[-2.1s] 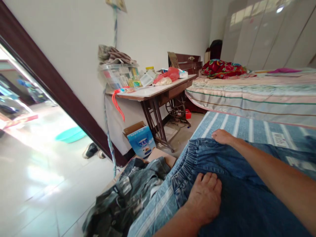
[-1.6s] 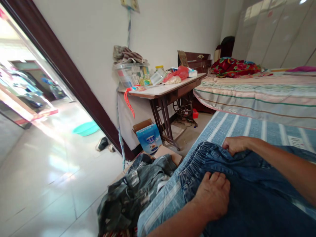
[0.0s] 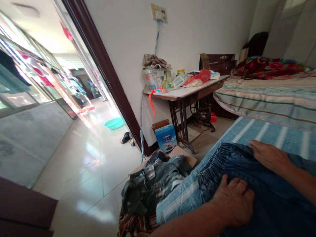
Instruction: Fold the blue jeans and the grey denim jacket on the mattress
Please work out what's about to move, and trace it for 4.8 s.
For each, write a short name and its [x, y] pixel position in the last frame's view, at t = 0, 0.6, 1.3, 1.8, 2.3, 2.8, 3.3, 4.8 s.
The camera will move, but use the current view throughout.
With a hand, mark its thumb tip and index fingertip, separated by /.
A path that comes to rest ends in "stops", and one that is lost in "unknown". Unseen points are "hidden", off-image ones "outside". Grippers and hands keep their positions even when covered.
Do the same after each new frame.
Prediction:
blue cargo jeans: [272, 201] [275, 188] [281, 196] [296, 203] outside [312, 215] [299, 210] outside
left hand: [256, 205]/[252, 195] [255, 206]/[253, 188] [256, 207]/[251, 190] [256, 205]/[251, 188] [261, 210]/[249, 183] [278, 216]/[266, 188] [282, 224]/[264, 189] [300, 227]/[289, 200]
right hand: [251, 146]/[249, 148] [253, 190]/[242, 181] [264, 212]/[252, 195] [280, 215]/[265, 196] outside/[295, 217] outside/[291, 211] [299, 234]/[286, 205] [302, 232]/[288, 204]

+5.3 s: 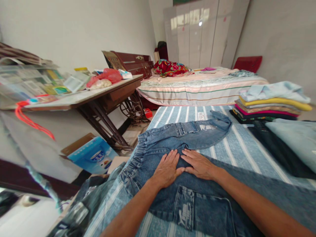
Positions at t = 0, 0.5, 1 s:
left hand: [184, 169]/[180, 155] [185, 170]/[182, 155] [188, 169]/[188, 154]
right hand: [186, 170]/[181, 158] [190, 171]/[186, 159] [191, 163]/[189, 160]

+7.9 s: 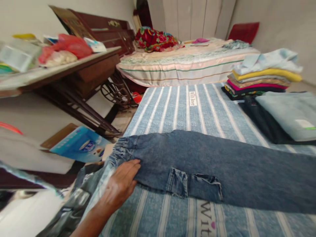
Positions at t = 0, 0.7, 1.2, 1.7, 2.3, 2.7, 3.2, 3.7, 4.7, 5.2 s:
blue cargo jeans: [203, 165] [198, 170] [200, 165] [199, 163] [196, 163] [196, 163] [195, 163] [198, 162] [206, 165] [204, 162]
left hand: [133, 177]/[143, 166] [133, 171]/[141, 168] [129, 173]/[138, 163] [119, 167]/[125, 161] [113, 171]/[115, 159] [110, 168]/[108, 161] [112, 160]/[107, 156] [114, 163]/[109, 161] [154, 162]/[147, 149] [171, 167]/[167, 152]

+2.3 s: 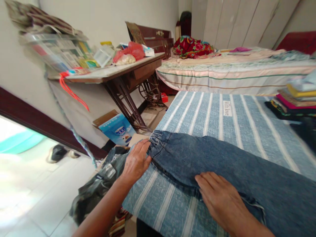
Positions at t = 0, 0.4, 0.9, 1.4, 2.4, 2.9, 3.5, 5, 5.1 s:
blue cargo jeans: [235, 171] [234, 171] [235, 171] [236, 171] [241, 177] [241, 174] stops
left hand: [149, 154]/[152, 144] [147, 150]/[145, 145] [152, 144]/[146, 140] [152, 147]/[147, 145] [183, 158]/[177, 144] [199, 167]/[195, 152] [237, 193]/[241, 193] [240, 187]/[237, 192] [240, 187]/[237, 192]
right hand: [206, 187]/[195, 180] [209, 190]/[195, 181] [210, 187]/[196, 179] [203, 193]/[192, 186] [197, 191]/[192, 181] [252, 211]/[242, 199] [251, 200]/[246, 194] [254, 195]/[249, 197] [254, 195]/[250, 197]

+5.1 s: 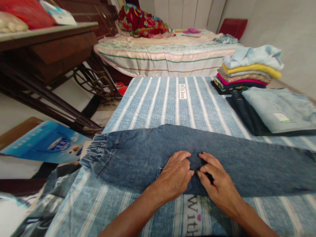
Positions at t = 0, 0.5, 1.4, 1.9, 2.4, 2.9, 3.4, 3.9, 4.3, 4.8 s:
left hand: [192, 171]/[190, 176] [191, 171]/[190, 176] [188, 171]/[187, 176] [187, 171]/[186, 176] [192, 180]/[196, 184] [203, 195]/[205, 181] [202, 187]/[204, 179] [203, 183]/[204, 176] [204, 183]/[205, 175] [204, 175]/[201, 179]
right hand: [202, 174]/[200, 176] [202, 174]/[203, 177] [203, 173]/[205, 178] [203, 170]/[204, 177] [202, 169]/[206, 178] [202, 168]/[204, 177] [217, 180]/[213, 177] [214, 182]/[207, 179] [212, 188]/[203, 180] [208, 180]/[204, 174]

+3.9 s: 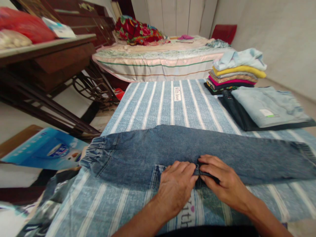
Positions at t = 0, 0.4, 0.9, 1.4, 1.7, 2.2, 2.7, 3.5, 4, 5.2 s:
left hand: [195, 177]/[196, 171] [196, 177]/[197, 169] [196, 169]/[194, 174] [196, 167]/[194, 173] [195, 165]/[193, 172] [194, 162]/[191, 171] [194, 164]/[193, 170] [193, 175]/[194, 175] [193, 180]/[197, 172] [176, 173]/[186, 168]
right hand: [205, 175]/[198, 173] [204, 181]/[196, 174] [201, 175]/[197, 169] [201, 170]/[199, 164] [205, 176]/[203, 174] [199, 175]/[198, 171] [199, 172]/[195, 172] [205, 180]/[201, 183] [207, 185]/[197, 178] [208, 189]/[200, 186]

